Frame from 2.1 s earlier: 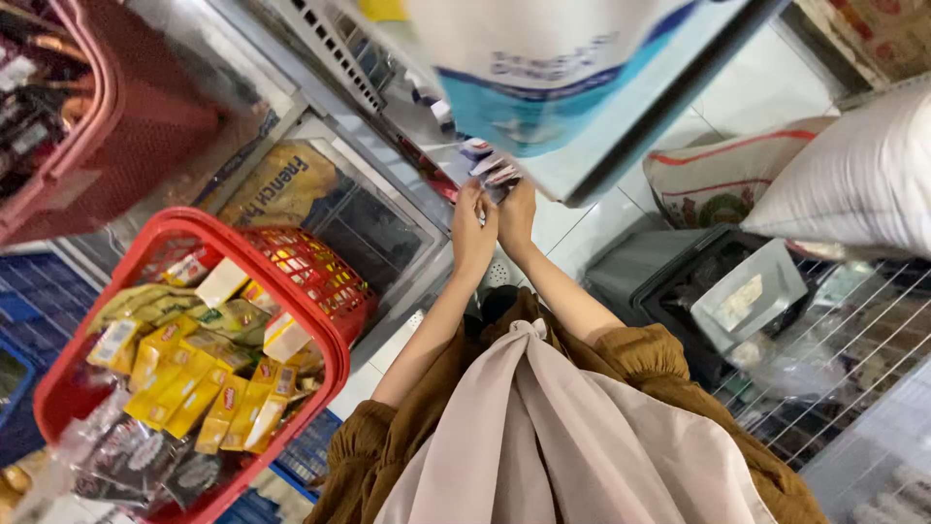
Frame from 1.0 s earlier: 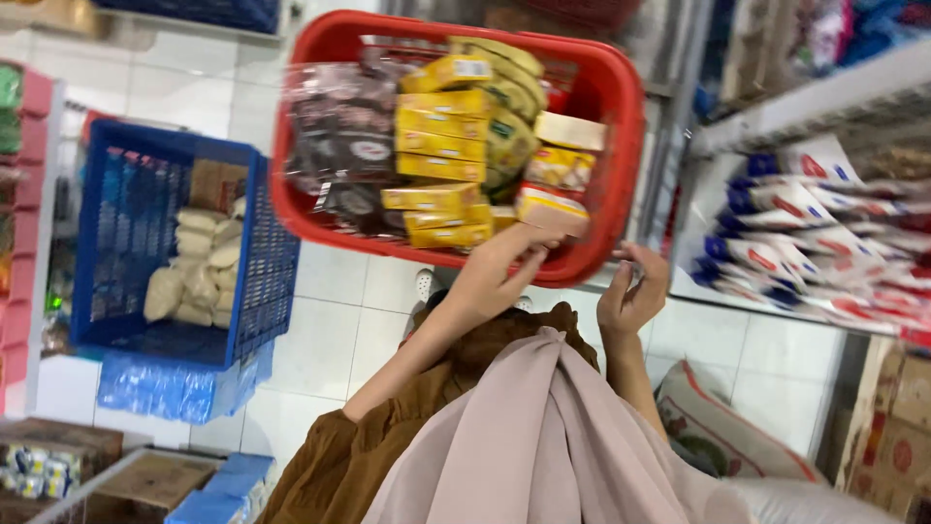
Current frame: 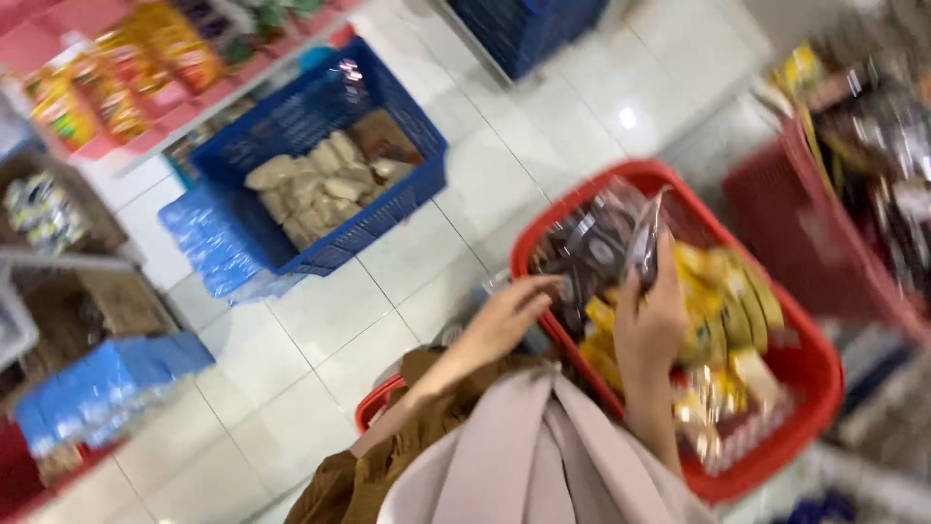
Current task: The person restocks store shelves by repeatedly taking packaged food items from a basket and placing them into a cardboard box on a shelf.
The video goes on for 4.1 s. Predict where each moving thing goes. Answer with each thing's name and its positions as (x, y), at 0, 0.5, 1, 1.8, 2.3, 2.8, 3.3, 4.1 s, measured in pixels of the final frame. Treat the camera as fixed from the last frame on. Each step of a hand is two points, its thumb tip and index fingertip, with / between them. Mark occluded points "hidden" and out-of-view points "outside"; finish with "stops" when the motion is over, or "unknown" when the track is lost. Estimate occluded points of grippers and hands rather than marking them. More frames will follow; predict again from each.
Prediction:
dark brown Safari chocolate packet: (644, 240) (418, 383) outside outside outside outside outside outside
left hand: (549, 298)/(562, 277) (416, 367)/(446, 344) outside/(129, 515) outside outside outside outside outside
right hand: (632, 270)/(665, 236) (441, 409)/(431, 364) outside outside outside outside outside outside

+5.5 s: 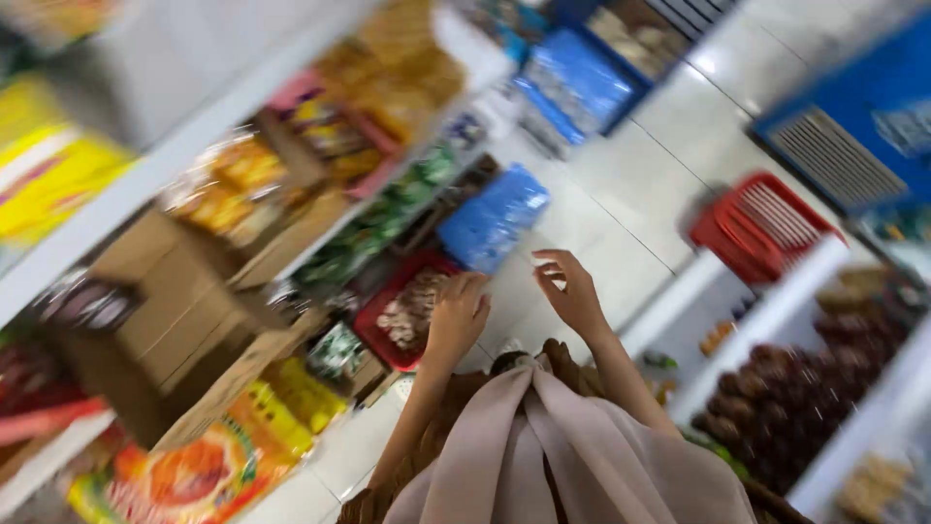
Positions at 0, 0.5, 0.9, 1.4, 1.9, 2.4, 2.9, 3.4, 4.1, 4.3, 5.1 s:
dark brown Safari chocolate packet: hidden hidden hidden hidden hidden outside outside outside (834, 47) (746, 148) (599, 398)
left hand: (485, 298)/(485, 278) (702, 315)/(712, 299) (797, 239)/(807, 224) outside outside outside outside outside (819, 80)/(803, 65) (693, 161)/(690, 149) (615, 389)/(584, 407)
right hand: (536, 276)/(536, 258) (736, 323)/(740, 307) (847, 248)/(845, 233) outside outside outside outside outside (863, 115)/(861, 52) (761, 137)/(743, 88) (609, 364)/(572, 371)

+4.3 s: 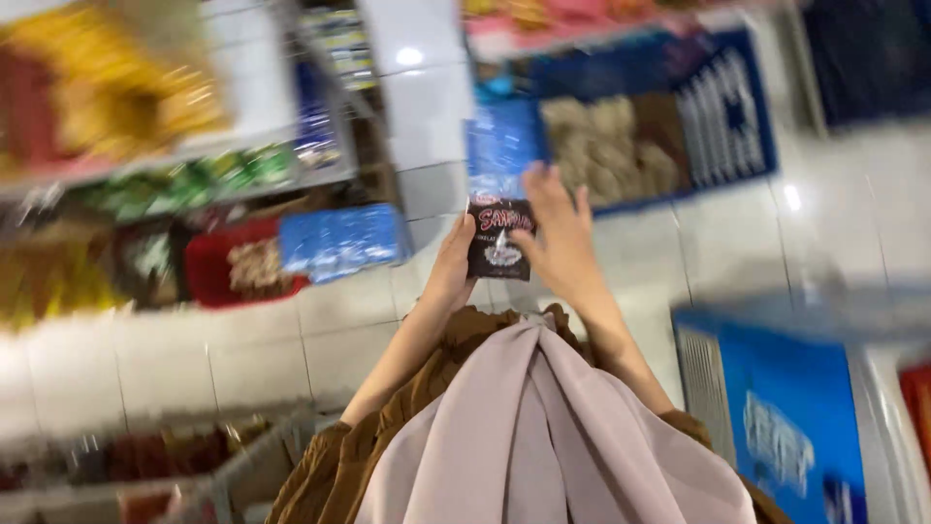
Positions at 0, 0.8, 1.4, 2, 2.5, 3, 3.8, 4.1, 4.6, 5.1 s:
dark brown Safari chocolate packet: (500, 237) (230, 350) (38, 325) outside outside outside outside outside hidden hidden
left hand: (467, 216)/(488, 207) (252, 354)/(221, 350) (76, 346)/(35, 342) outside outside outside outside outside (225, 375)/(241, 348) (416, 486)/(443, 473)
right hand: (512, 236)/(527, 175) (270, 332)/(241, 313) (86, 317)/(50, 287) outside outside outside outside (132, 283)/(138, 260) (284, 441)/(300, 430) outside

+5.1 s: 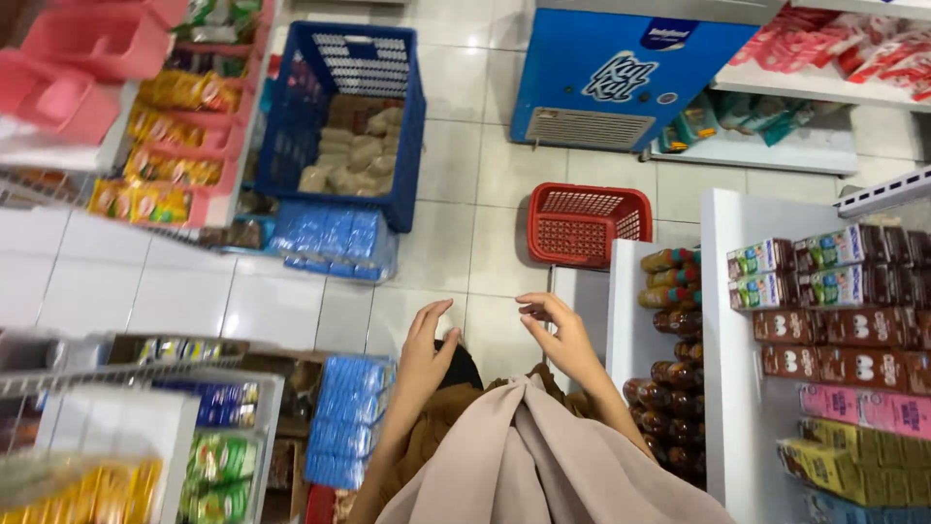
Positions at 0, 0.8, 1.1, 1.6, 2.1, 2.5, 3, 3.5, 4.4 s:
dark brown Safari chocolate packet: hidden hidden hidden outside outside (446, 293) outside outside outside
left hand: (457, 329)/(450, 300) (497, 65)/(496, 43) outside outside outside (466, 297)/(448, 288) outside outside outside
right hand: (525, 319)/(519, 302) (555, 56)/(552, 38) outside outside outside (493, 285)/(466, 275) outside outside outside

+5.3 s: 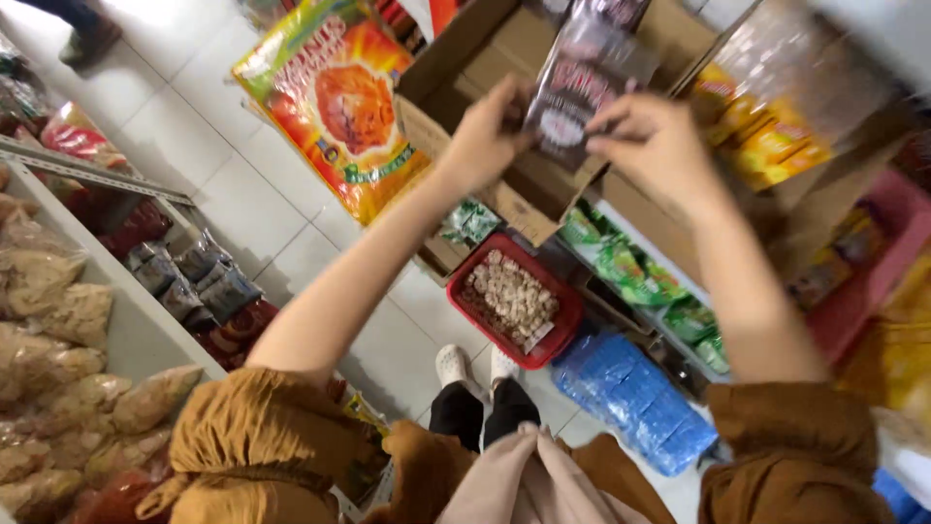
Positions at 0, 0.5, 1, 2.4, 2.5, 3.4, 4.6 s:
dark brown Safari chocolate packet: (582, 90) (592, 70) (603, 49) hidden hidden hidden hidden

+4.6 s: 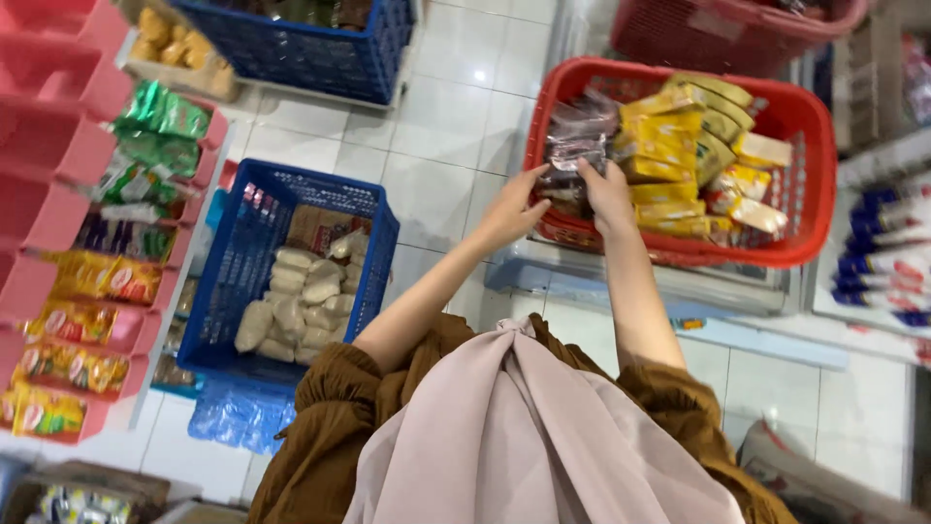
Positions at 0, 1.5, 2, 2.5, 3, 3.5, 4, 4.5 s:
dark brown Safari chocolate packet: (576, 163) outside outside outside outside outside outside outside
left hand: (545, 201)/(542, 161) outside outside outside outside outside outside outside
right hand: (581, 163)/(580, 161) outside outside outside outside outside outside outside

